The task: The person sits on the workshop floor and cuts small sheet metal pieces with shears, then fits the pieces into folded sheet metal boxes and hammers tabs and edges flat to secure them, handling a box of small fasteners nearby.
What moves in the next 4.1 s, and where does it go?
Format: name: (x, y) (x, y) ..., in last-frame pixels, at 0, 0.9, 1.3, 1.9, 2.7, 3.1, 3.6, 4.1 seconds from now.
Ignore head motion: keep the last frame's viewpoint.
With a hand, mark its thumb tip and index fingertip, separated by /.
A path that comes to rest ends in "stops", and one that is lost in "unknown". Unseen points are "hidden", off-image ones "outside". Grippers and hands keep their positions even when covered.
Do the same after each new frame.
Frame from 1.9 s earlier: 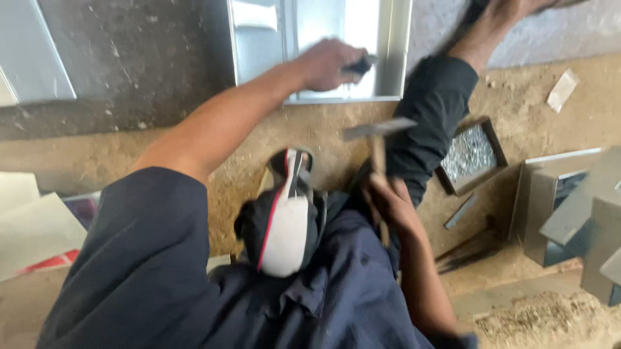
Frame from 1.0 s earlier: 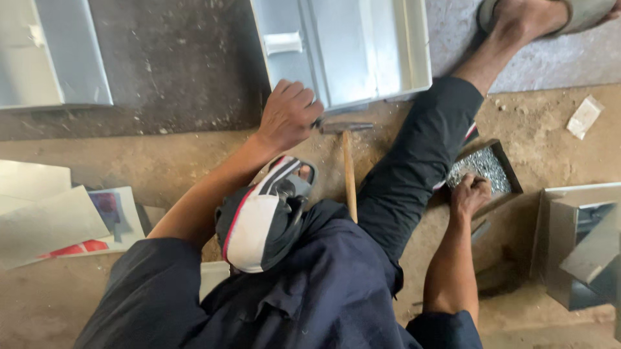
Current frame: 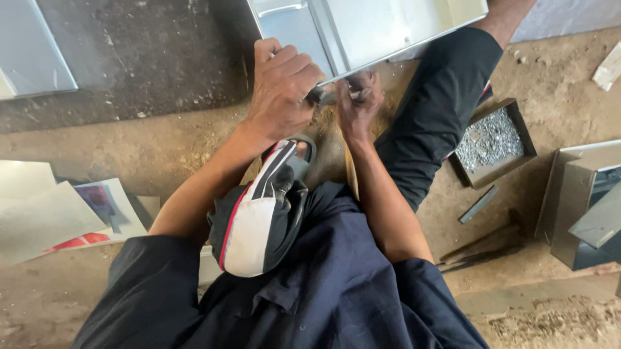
open sheet metal box: (359, 21) (355, 19) (349, 11) stops
wooden-handled hammer: (349, 155) (349, 155) (350, 134) (375, 115) (397, 105) (409, 110) (393, 141) (385, 159)
short steel punch: (315, 95) (334, 60) (343, 62) (346, 67) (348, 55) (347, 59) (350, 62) (354, 44)
left hand: (324, 87)/(314, 86) (339, 73)/(330, 48) (338, 58)/(346, 61) (335, 53)/(342, 66) (336, 57)/(344, 58) (330, 54)/(343, 55) (333, 52)/(342, 54) (347, 54)/(352, 44)
right hand: (341, 80)/(345, 79) (373, 71)/(370, 65) (343, 147)/(349, 160) (394, 140)/(392, 151) (415, 137)/(407, 159) (426, 139)/(418, 160) (509, 151)/(479, 165) (372, 168)/(377, 186)

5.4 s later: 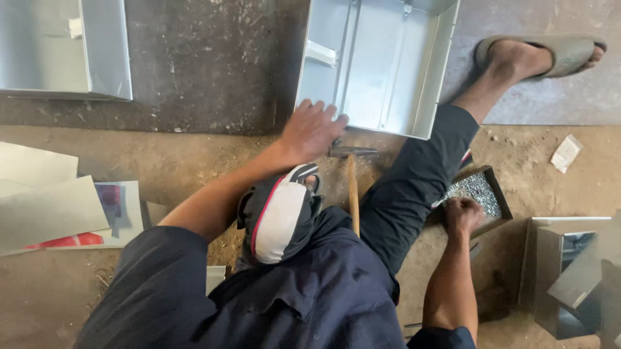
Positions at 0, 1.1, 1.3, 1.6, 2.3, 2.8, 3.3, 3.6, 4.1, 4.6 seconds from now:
open sheet metal box: (374, 60) (379, 70) (381, 65) (447, 50) (379, 79) (378, 84) (379, 85) (379, 85) (381, 78) (379, 85)
wooden-handled hammer: (353, 184) (353, 184) (353, 184) (353, 184) (387, 214) (383, 111) (382, 102) (391, 98) (372, 96) (368, 96)
short steel punch: (336, 142) (335, 146) (343, 141) (392, 44) (341, 154) (342, 159) (343, 159) (343, 157) (343, 154) (331, 54)
left hand: (336, 133)/(336, 122) (340, 131)/(330, 133) (349, 127)/(339, 125) (398, 51)/(377, 40) (341, 139)/(335, 139) (337, 147)/(337, 145) (338, 146)/(338, 144) (340, 147)/(339, 143) (343, 146)/(342, 137) (343, 64)/(340, 55)
right hand: (454, 194)/(459, 196) (345, 167)/(345, 165) (346, 152)/(348, 147) (348, 85)/(355, 82) (389, 238)/(382, 227) (388, 141)/(389, 160) (386, 129)/(389, 150) (389, 129)/(389, 146) (380, 130)/(386, 143) (375, 129)/(380, 133)

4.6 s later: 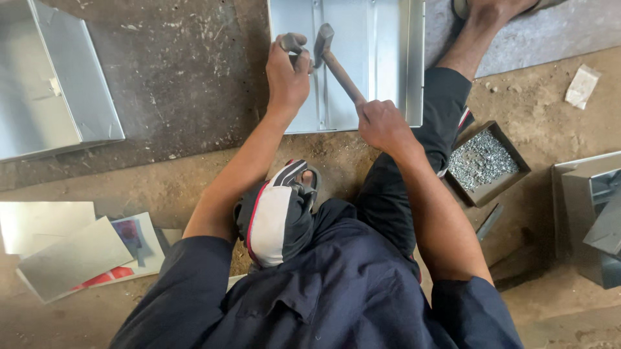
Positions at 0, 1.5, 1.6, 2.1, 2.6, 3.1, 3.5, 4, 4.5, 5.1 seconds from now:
open sheet metal box: (347, 56) (347, 56) (347, 56) (347, 56) (347, 56) (347, 56) (337, 82) (318, 57) (313, 52) (306, 61)
wooden-handled hammer: (343, 78) (448, 67) (358, 66) (356, 75) (366, 87) (346, 171) (355, 168) stops
short steel punch: (294, 46) (313, 56) (313, 54) (311, 57) (312, 54) (300, 48) (331, 134) (313, 117) (311, 127) (309, 139)
left hand: (308, 53)/(304, 44) (318, 62)/(310, 49) (316, 61)/(311, 47) (317, 60)/(311, 44) (316, 56)/(311, 41) (315, 45)/(309, 44) (338, 144)/(336, 130) (315, 122)/(314, 113) (318, 119)/(316, 105) (305, 132)/(309, 124)
right hand: (360, 110)/(367, 112) (410, 97)/(405, 117) (377, 94)/(385, 115) (367, 101)/(378, 119) (370, 120)/(378, 139) (342, 185)/(353, 182) (469, 167)/(477, 162) (473, 153)/(476, 157) (478, 152)/(475, 154) (342, 138)/(341, 133)

